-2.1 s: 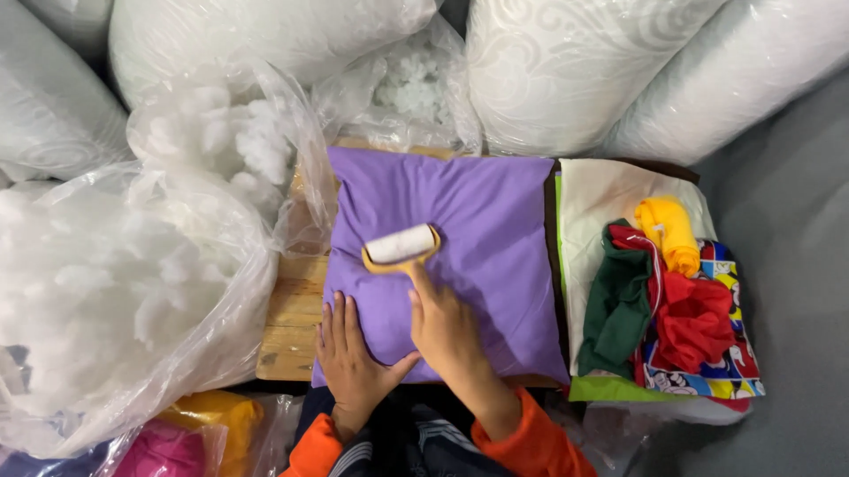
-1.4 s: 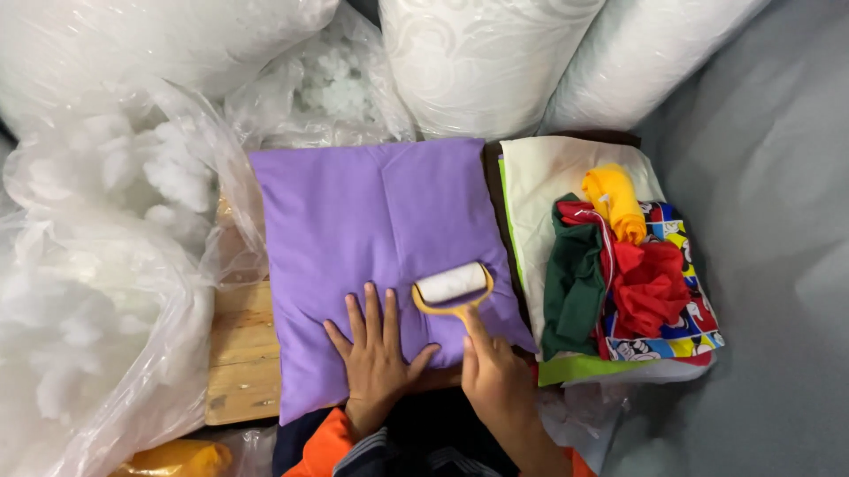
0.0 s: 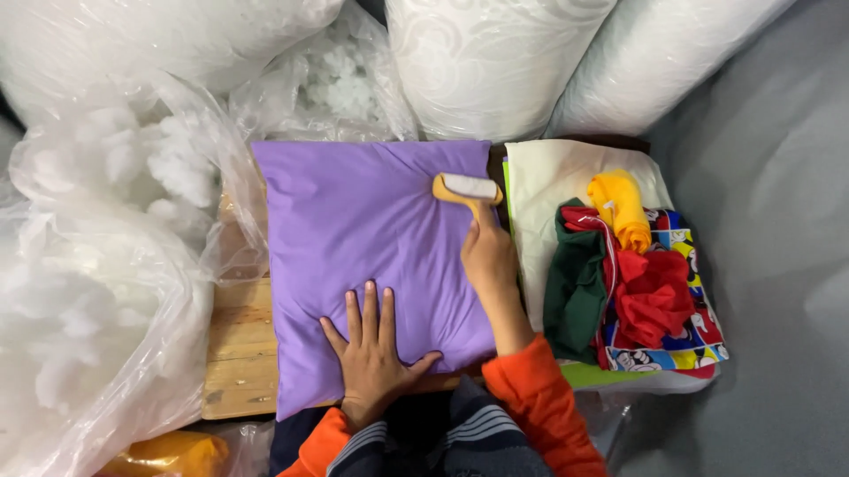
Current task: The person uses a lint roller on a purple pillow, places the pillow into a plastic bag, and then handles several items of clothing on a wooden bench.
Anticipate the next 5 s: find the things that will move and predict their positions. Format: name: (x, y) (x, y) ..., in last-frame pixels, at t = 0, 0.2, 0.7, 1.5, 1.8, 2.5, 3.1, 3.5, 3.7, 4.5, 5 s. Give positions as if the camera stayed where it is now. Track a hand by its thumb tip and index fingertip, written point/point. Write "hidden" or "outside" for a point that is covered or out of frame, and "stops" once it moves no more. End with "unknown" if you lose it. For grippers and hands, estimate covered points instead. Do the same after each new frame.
purple pillow: (378, 265) (378, 265) (378, 265) (378, 265) (378, 265) (378, 265) (378, 265) (385, 296) (310, 312) (406, 275) (399, 276)
lint roller with yellow handle: (470, 196) (467, 163) (514, 361) (388, 176) (418, 272) (426, 235) (443, 280) (486, 324) (514, 312) (545, 297) (413, 292)
left hand: (440, 353)/(385, 291) (440, 353)/(385, 291) (439, 360)/(383, 299) (435, 366)/(383, 306) (436, 368)/(381, 309) (437, 365)/(382, 309) (402, 356)/(358, 309) (314, 348)/(306, 337) (245, 362)/(251, 310) (437, 415)/(424, 346) (384, 418)/(367, 343)
right hand: (475, 225)/(478, 200) (473, 190)/(473, 171) (540, 413)/(536, 369) (395, 205)/(397, 182) (432, 312)/(424, 276) (437, 272)/(437, 241) (460, 325)/(460, 291) (515, 388)/(516, 349) (545, 389)/(548, 349) (571, 365)/(575, 327) (431, 333)/(426, 301)

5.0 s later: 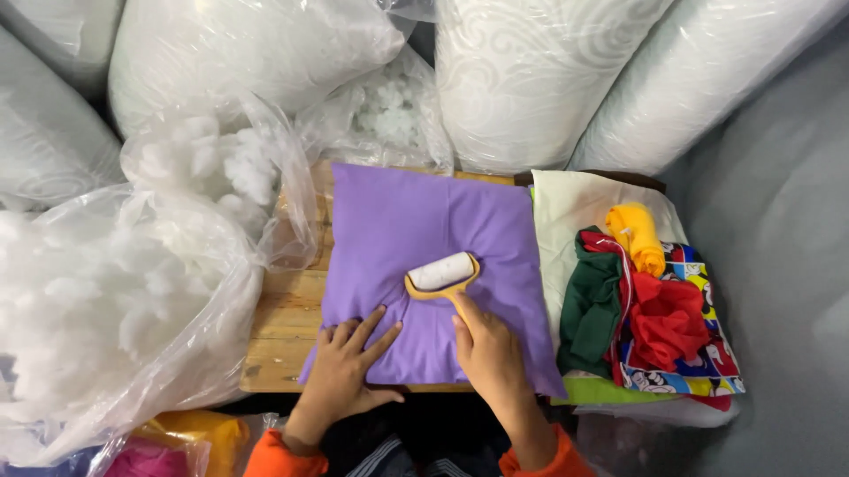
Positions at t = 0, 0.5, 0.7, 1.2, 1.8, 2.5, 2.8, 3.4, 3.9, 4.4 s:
lint roller with yellow handle: (446, 282) (422, 242) (426, 251) (479, 324) (426, 198) (516, 328) (495, 228) (516, 353) (416, 270) (387, 199)
left hand: (409, 400)/(401, 325) (395, 360)/(381, 313) (401, 360)/(383, 315) (401, 362)/(378, 318) (394, 366)/(370, 322) (475, 365)/(449, 304) (471, 363)/(450, 308) (471, 363)/(448, 310) (434, 349)/(378, 301) (435, 353)/(377, 303)
right hand: (459, 321)/(457, 292) (427, 279)/(427, 251) (429, 289)/(430, 261) (495, 366)/(487, 334) (432, 225)/(427, 200) (529, 372)/(531, 340) (498, 258)/(495, 231) (531, 403)/(533, 371) (424, 310)/(425, 280) (392, 228)/(390, 208)

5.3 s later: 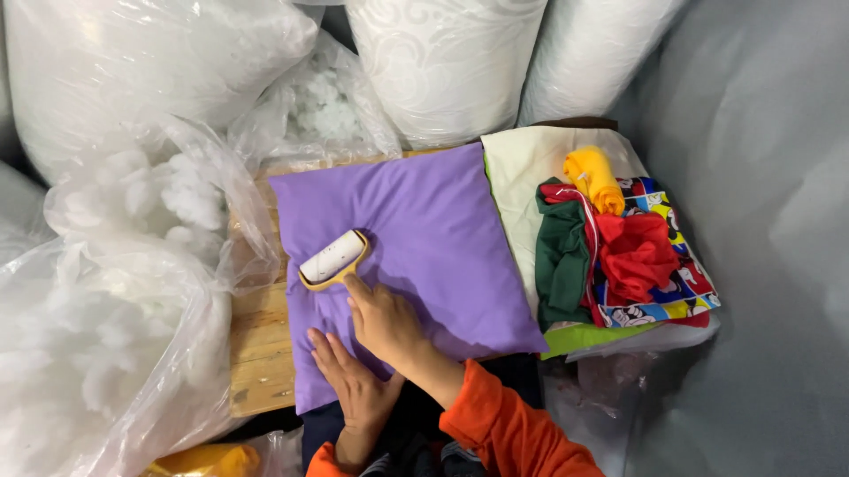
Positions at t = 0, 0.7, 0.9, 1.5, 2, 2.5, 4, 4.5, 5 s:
lint roller with yellow handle: (338, 265) (491, 304) (468, 246) (471, 244) (423, 268) (396, 213) (582, 191) (596, 205) (596, 205)
yellow cloth: (594, 180) (594, 180) (594, 180) (594, 180) (594, 180) (594, 180) (561, 173) (557, 184) (557, 184)
left hand: (409, 362)/(329, 337) (452, 344)/(424, 297) (461, 322)/(419, 271) (448, 308)/(411, 263) (393, 306)/(375, 266) (400, 301)/(372, 265) (536, 210)/(548, 202) (527, 391)/(569, 341) (552, 316)/(543, 311)
right hand: (353, 302)/(346, 274) (513, 344)/(506, 313) (483, 279)/(476, 251) (489, 273)/(483, 251) (438, 305)/(435, 277) (406, 238)/(401, 221) (586, 224)/(604, 195) (598, 351)/(594, 342) (567, 357)/(581, 346)

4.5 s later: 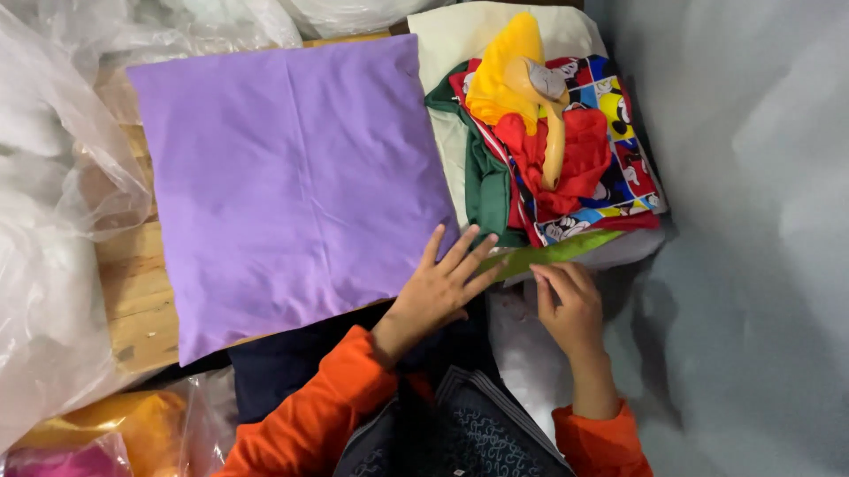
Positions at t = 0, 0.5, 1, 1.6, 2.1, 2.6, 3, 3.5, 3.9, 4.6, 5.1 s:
clear plastic bag: hidden hidden hidden hidden hidden (503, 245) (503, 250) (501, 265) (492, 269) (461, 208) (326, 199)
stack of colorful fabric covers: (537, 146) (538, 137) (529, 130) (530, 124) (523, 129) (529, 127) (524, 125) (514, 125) (516, 124) (523, 123) (544, 135)
left hand: (459, 319)/(502, 267) (490, 238)/(481, 232) (465, 264)/(453, 256) (477, 262)/(466, 231) (486, 240)/(484, 228) (490, 239)/(471, 221) (493, 239)/(492, 235) (493, 240)/(492, 240) (493, 222)/(500, 217) (446, 191)/(455, 187) (225, 194)/(234, 187)
right hand: (534, 274)/(529, 265) (504, 280)/(518, 269) (503, 237)/(520, 226) (531, 199)/(536, 138) (508, 231)/(520, 177) (511, 213)/(528, 179) (503, 229)/(522, 174) (495, 238)/(515, 166) (463, 237)/(469, 202) (500, 209)/(516, 177) (507, 237)/(517, 205)

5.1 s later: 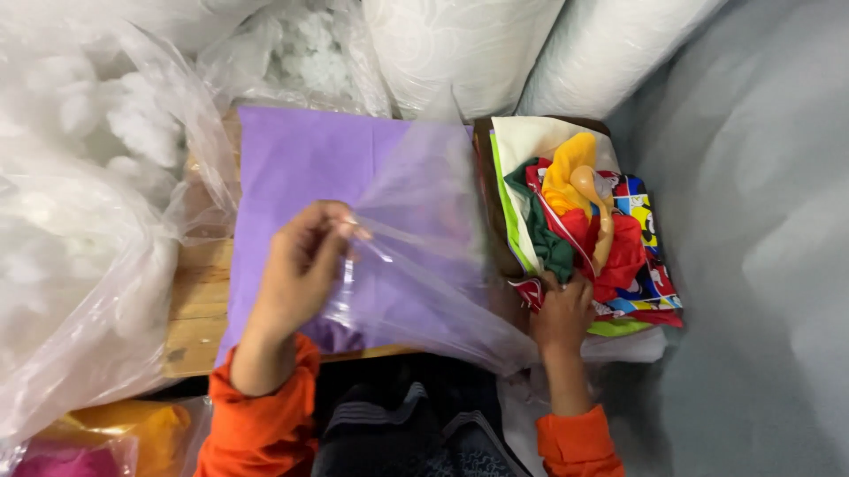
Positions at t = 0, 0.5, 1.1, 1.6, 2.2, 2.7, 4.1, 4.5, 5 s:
purple pillow: (352, 232) (352, 232) (352, 232) (352, 232) (352, 232) (352, 232) (467, 239) (653, 284) (431, 282)
clear plastic bag: (427, 245) (341, 246) (346, 233) (376, 245) (358, 252) (270, 188) (280, 202) (293, 216) (289, 221)
left hand: (349, 226)/(358, 222) (186, 296)/(167, 283) (341, 335)/(343, 324) (369, 335)/(357, 340) (260, 329)/(301, 313) (166, 308)/(191, 291) (273, 247)/(268, 213) (325, 244)/(343, 183) (358, 260)/(364, 210)
right hand: (533, 309)/(547, 282) (398, 343)/(402, 298) (443, 303)/(432, 287) (365, 381)/(371, 378) (457, 318)/(477, 320) (453, 254)/(482, 231) (458, 238)/(489, 197) (675, 346)/(725, 294) (403, 345)/(420, 255)

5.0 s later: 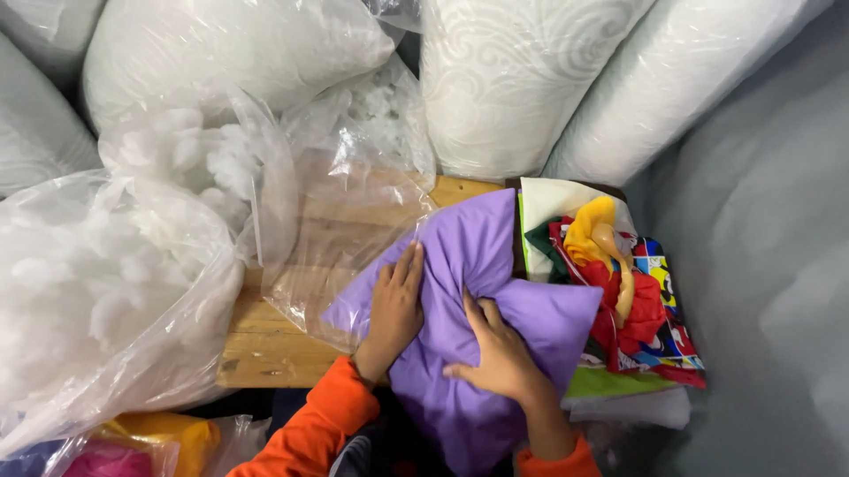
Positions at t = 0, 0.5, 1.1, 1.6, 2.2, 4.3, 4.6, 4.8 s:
purple pillow: (471, 318) (456, 316) (467, 309) (469, 339) (465, 335) (462, 268) (441, 288) (439, 292)
clear plastic bag: (356, 252) (360, 245) (432, 213) (450, 232) (455, 226) (466, 189) (419, 215) (400, 198)
left hand: (409, 292)/(420, 247) (413, 283)/(426, 240) (439, 329)/(460, 317) (382, 301)/(366, 295) (384, 313)/(391, 301) (362, 272)/(361, 246) (402, 318)/(393, 278) (400, 323)/(392, 286)
right hand: (445, 373)/(464, 291) (462, 234)/(474, 227) (502, 232)/(528, 227) (488, 323)/(500, 298) (448, 287)/(445, 267) (439, 210)/(491, 184) (483, 213)/(490, 193) (413, 258)/(428, 223)

